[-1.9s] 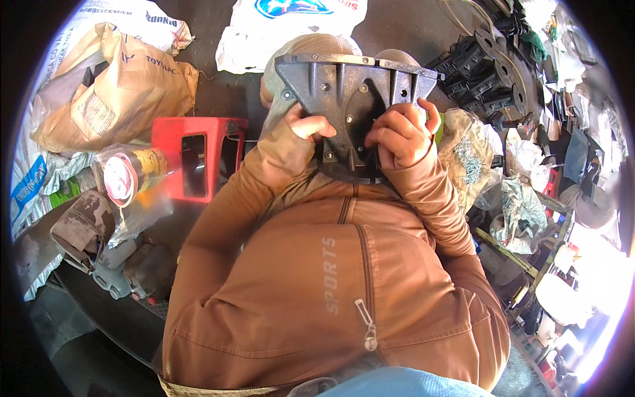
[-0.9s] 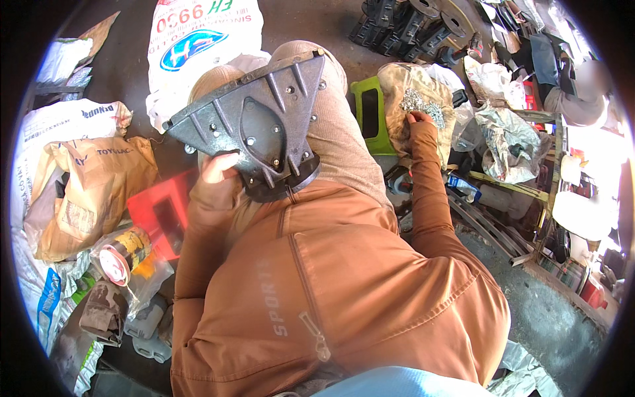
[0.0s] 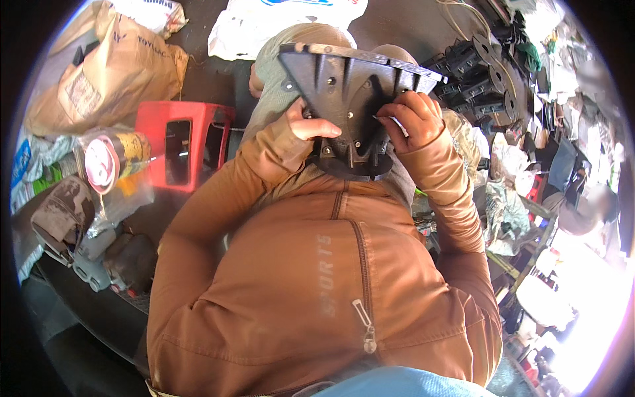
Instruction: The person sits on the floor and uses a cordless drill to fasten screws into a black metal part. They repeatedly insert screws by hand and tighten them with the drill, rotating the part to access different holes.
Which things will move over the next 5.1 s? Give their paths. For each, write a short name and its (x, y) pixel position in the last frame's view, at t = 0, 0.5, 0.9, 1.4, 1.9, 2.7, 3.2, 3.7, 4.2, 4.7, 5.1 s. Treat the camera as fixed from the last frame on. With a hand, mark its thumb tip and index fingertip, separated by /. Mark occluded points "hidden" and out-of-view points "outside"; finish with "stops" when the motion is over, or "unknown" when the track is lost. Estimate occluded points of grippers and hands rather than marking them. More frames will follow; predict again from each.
black triangular metal part: (359, 104) (356, 99) (361, 97) (362, 97) (361, 96) (360, 98) (344, 101) (339, 100) (337, 100) (344, 105) (344, 105)
left hand: (332, 130)/(350, 103) (335, 130)/(349, 103) (337, 129)/(352, 102) (336, 129)/(352, 101) (333, 127)/(352, 100) (330, 127)/(351, 102) (305, 123)/(322, 97) (294, 115)/(314, 94) (303, 117)/(315, 98) (308, 123)/(324, 97) (308, 125)/(326, 102)
right hand: (387, 120)/(385, 113) (388, 117)/(383, 108) (401, 128)/(381, 114) (410, 120)/(384, 108) (414, 118)/(388, 103) (405, 122)/(382, 108) (475, 158)/(475, 158) (438, 155)/(440, 156) (453, 138)/(451, 133) (418, 103)/(416, 103) (418, 105)/(420, 102)

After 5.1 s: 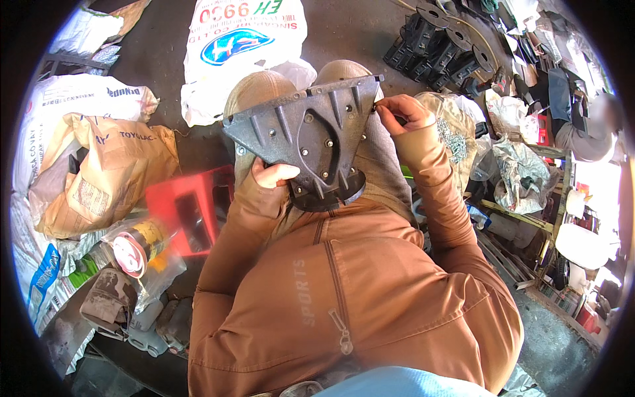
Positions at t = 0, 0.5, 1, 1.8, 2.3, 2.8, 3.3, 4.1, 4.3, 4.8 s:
black triangular metal part: (313, 139) (309, 137) (303, 136) (299, 140) (301, 132) (304, 133) (302, 134) (309, 137) stops
left hand: (286, 171)/(296, 142) (285, 169)/(293, 140) (281, 169)/(290, 138) (274, 173)/(285, 141) (278, 168)/(288, 136) (280, 166)/(289, 132) (274, 164)/(286, 136) (281, 166)/(287, 139) stops
right hand: (378, 110)/(379, 105) (378, 115)/(383, 105) (377, 115)/(379, 103) (392, 131)/(383, 120) (391, 132)/(387, 110) (392, 152)/(388, 147) (429, 137)/(430, 138) (368, 142)/(369, 140) stops

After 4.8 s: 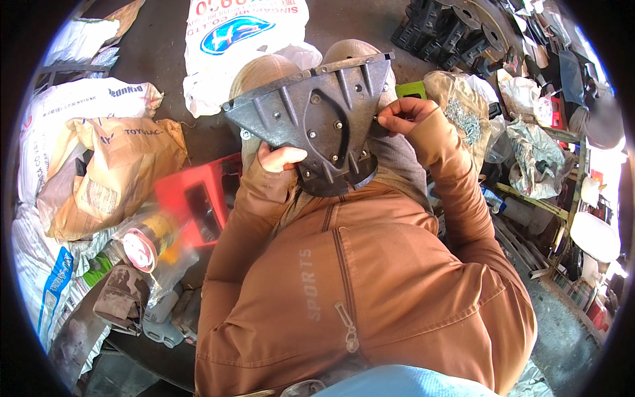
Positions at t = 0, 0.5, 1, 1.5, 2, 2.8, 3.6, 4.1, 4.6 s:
black triangular metal part: (320, 121) (317, 121) (314, 119) (314, 121) (313, 120) (310, 119) stops
right hand: (380, 121)/(380, 120) (377, 123)/(378, 117) (378, 125)/(378, 116) (381, 127)/(380, 116) (378, 126)/(381, 115) (392, 135)/(386, 124) (400, 149)/(393, 138) (438, 118)/(440, 120) (436, 126)/(435, 121)

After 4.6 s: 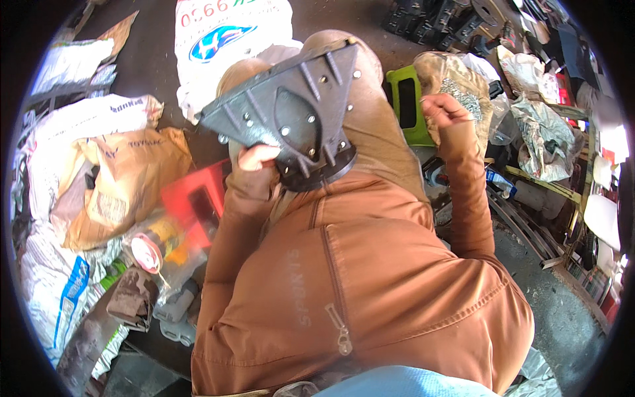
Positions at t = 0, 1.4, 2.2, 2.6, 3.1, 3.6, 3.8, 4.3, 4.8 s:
black triangular metal part: (292, 114) (302, 114) (299, 115) (295, 116) (346, 108) (327, 98) (305, 131) (310, 134) (315, 131)
left hand: (268, 147)/(275, 126) (279, 144)/(285, 112) (278, 143)/(284, 118) (269, 150)/(276, 113) (261, 39)/(310, 52) (289, 106)/(301, 81) (265, 140)/(287, 106) (265, 138)/(283, 112) (275, 139)/(294, 110)
right hand: (426, 109)/(424, 104) (356, 142)/(351, 134) (380, 149)/(357, 145) (411, 109)/(401, 100) (396, 93)/(357, 54) (379, 124)/(393, 93) (449, 126)/(448, 114) (436, 103)/(440, 105) (454, 105)/(458, 109)

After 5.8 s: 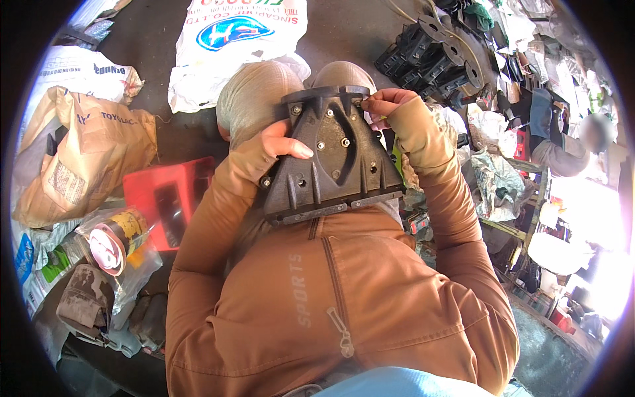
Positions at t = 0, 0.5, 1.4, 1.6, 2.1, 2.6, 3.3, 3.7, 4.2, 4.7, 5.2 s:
left hand: (302, 150)/(317, 131) (304, 151)/(319, 132) (293, 151)/(307, 127) (292, 150)/(305, 126) (292, 150)/(306, 124) (292, 153)/(309, 130) (297, 153)/(310, 131) (296, 154)/(314, 133) (294, 154)/(314, 134) (292, 151)/(308, 127) (292, 151)/(309, 128)
right hand: (364, 101)/(363, 106) (367, 111)/(363, 104) (392, 138)/(387, 129) (418, 147)/(419, 146) (416, 145)/(416, 146) (379, 138)/(377, 134) (385, 143)/(382, 134) (386, 142)/(381, 134) (398, 140)/(391, 123) (383, 143)/(385, 134) (382, 140)/(384, 131)

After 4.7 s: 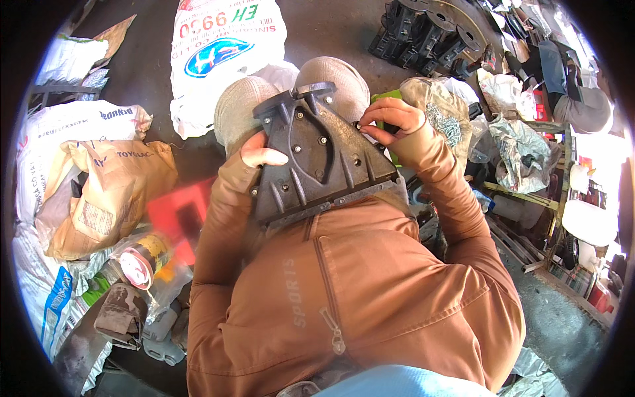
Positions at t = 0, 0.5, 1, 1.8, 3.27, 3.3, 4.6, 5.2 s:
right hand: (367, 131)/(365, 121) (367, 128)/(365, 118) (386, 131)/(368, 124) (412, 125)/(410, 119) (387, 154)/(387, 152) (386, 156)/(386, 153) (410, 155)/(396, 148) (410, 159)/(394, 146)

